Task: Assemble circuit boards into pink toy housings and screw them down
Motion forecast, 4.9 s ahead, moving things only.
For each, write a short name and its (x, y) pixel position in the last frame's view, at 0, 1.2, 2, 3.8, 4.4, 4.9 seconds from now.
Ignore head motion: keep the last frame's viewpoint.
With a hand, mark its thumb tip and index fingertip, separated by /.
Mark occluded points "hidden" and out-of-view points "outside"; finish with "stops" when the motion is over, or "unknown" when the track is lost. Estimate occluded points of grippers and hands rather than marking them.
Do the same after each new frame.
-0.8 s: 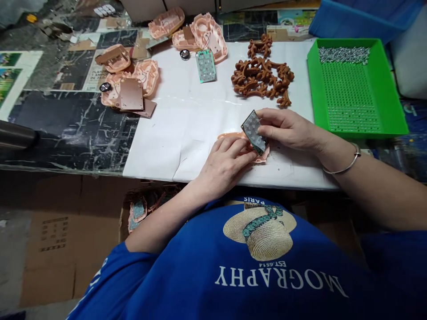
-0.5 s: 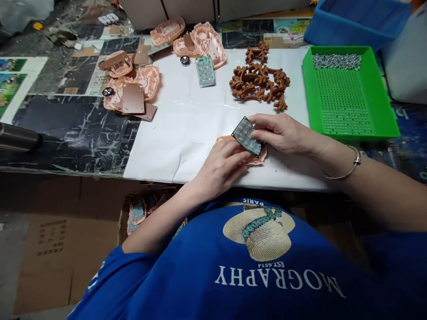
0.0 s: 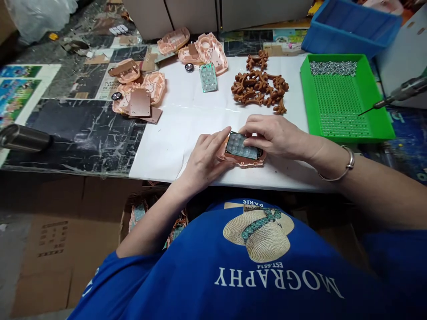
green circuit board with gray keypad: (242, 147) (240, 155) (239, 153) (252, 151) (276, 153) (276, 153)
pink toy housing: (243, 155) (238, 157) (238, 156) (254, 154) (278, 155) (278, 155)
gray electric screwdriver: (410, 90) (410, 90) (410, 90) hidden outside outside
left hand: (236, 162)/(234, 127) (243, 167)/(227, 126) (242, 167)/(225, 124) (250, 165)/(252, 157) (273, 163)/(272, 160) (274, 162)/(273, 160)
right hand: (243, 141)/(240, 140) (244, 159)/(237, 154) (244, 161)/(233, 149) outside outside outside

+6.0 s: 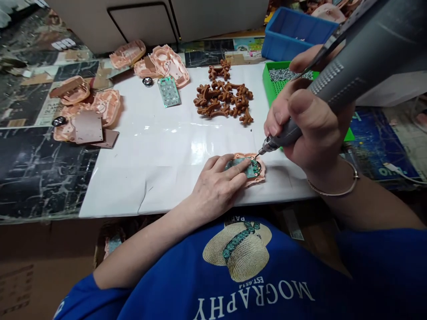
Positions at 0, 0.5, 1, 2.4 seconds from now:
gray electric screwdriver: (350, 69) (344, 75) (394, 45) outside
right hand: (279, 95)/(284, 67) (273, 104)/(293, 79) (319, 68)/(339, 39) (362, 35)/(387, 27)

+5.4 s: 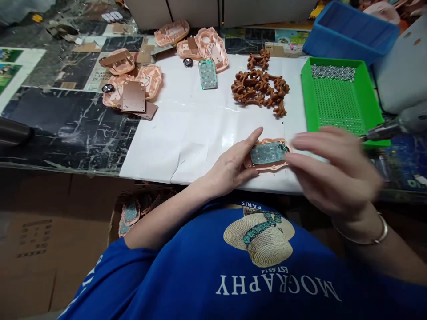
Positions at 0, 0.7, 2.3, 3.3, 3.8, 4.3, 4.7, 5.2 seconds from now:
green circuit board with gray keypad: (268, 153) (264, 154) (275, 151) (268, 152) (270, 152) (231, 148) (231, 148) (238, 148)
pink toy housing: (269, 155) (267, 155) (278, 154) (272, 161) (275, 155) (233, 148) (231, 150) (241, 155)
gray electric screwdriver: (408, 122) hidden (385, 104) (423, 83) outside outside stops
brown plastic antler piece: hidden hidden hidden hidden hidden hidden (253, 101) (265, 114)
left hand: (257, 170)/(266, 129) (257, 172)/(266, 137) (263, 168)/(267, 153) (262, 166)/(268, 159) (257, 170)/(262, 153) (229, 160)/(235, 140) (231, 142)/(233, 131) (249, 128)/(248, 113)

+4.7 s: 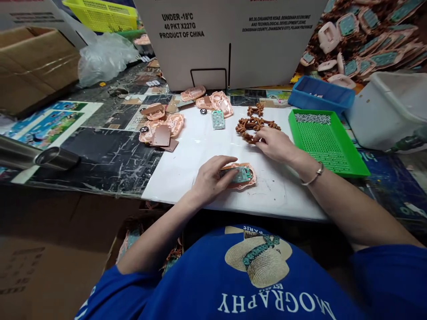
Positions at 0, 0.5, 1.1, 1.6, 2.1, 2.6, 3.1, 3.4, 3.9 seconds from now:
brown plastic antler piece: (254, 138) (264, 149) (263, 158) (262, 170) stops
left hand: (237, 170)/(238, 162) (251, 160)/(250, 149) (260, 163)/(254, 162) (247, 183)/(247, 171) stops
right hand: (256, 142)/(253, 145) (266, 148)/(259, 148) (262, 158)/(262, 156) (256, 172)/(256, 165) (255, 174)/(254, 166) (253, 174)/(254, 167) (255, 170)/(252, 166) (253, 169)/(252, 168) (253, 168)/(257, 164)

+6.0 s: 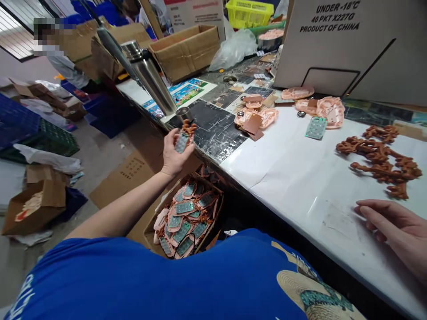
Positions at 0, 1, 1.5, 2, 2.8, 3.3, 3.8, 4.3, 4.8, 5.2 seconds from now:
pink toy housing: (266, 117) (268, 115) (332, 182) (335, 204) (331, 211) (333, 210) (333, 212) (332, 213) (335, 212) (329, 208)
brown-backed circuit board with gray keypad: (252, 124) (276, 142) (296, 156) (348, 183) (348, 183) (348, 183) (348, 183) (348, 183) (348, 183) (335, 181)
small round black speaker: hidden hidden hidden (341, 177) (372, 220) (379, 216) (351, 215) (348, 215) stops
right hand: (356, 207)/(355, 205) (354, 207)/(349, 207) (358, 206)/(350, 207) (356, 185)/(342, 179) (374, 217)/(370, 219) (384, 219)/(371, 216) (355, 216)/(341, 212) (350, 216)/(337, 216) (352, 216)/(341, 216) (348, 218)/(339, 216)

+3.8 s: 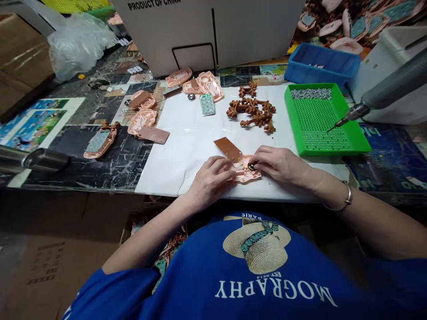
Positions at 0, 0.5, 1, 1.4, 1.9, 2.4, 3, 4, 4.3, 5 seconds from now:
pink toy housing: (244, 170) (244, 171) (244, 170) (238, 170) (238, 170) (247, 169) (252, 168) (251, 173) (251, 174) (253, 164)
brown-backed circuit board with gray keypad: (228, 148) (228, 148) (228, 148) (227, 149) (234, 149) (264, 142) (276, 150) (276, 163) (273, 159) (271, 149)
small round black speaker: (252, 165) (252, 166) (251, 167) (252, 166) (254, 167) (254, 167) hidden (256, 173) (256, 174) (258, 163)
left hand: (235, 181)/(238, 175) (236, 181)/(237, 177) (236, 181)/(236, 177) (215, 152)/(225, 146) (227, 142)/(231, 138) (257, 159)/(246, 141) (254, 167)/(250, 166) (253, 174)/(252, 176) (254, 175)/(252, 175) (254, 166)/(250, 166)
right hand: (255, 165)/(249, 166) (254, 166)/(250, 170) (255, 164)/(252, 169) (255, 167)/(251, 169) (256, 160)/(250, 159) (260, 147)/(263, 150) (271, 153)/(274, 151) (272, 165)/(275, 159) (269, 163)/(274, 154) (267, 151)/(270, 144)

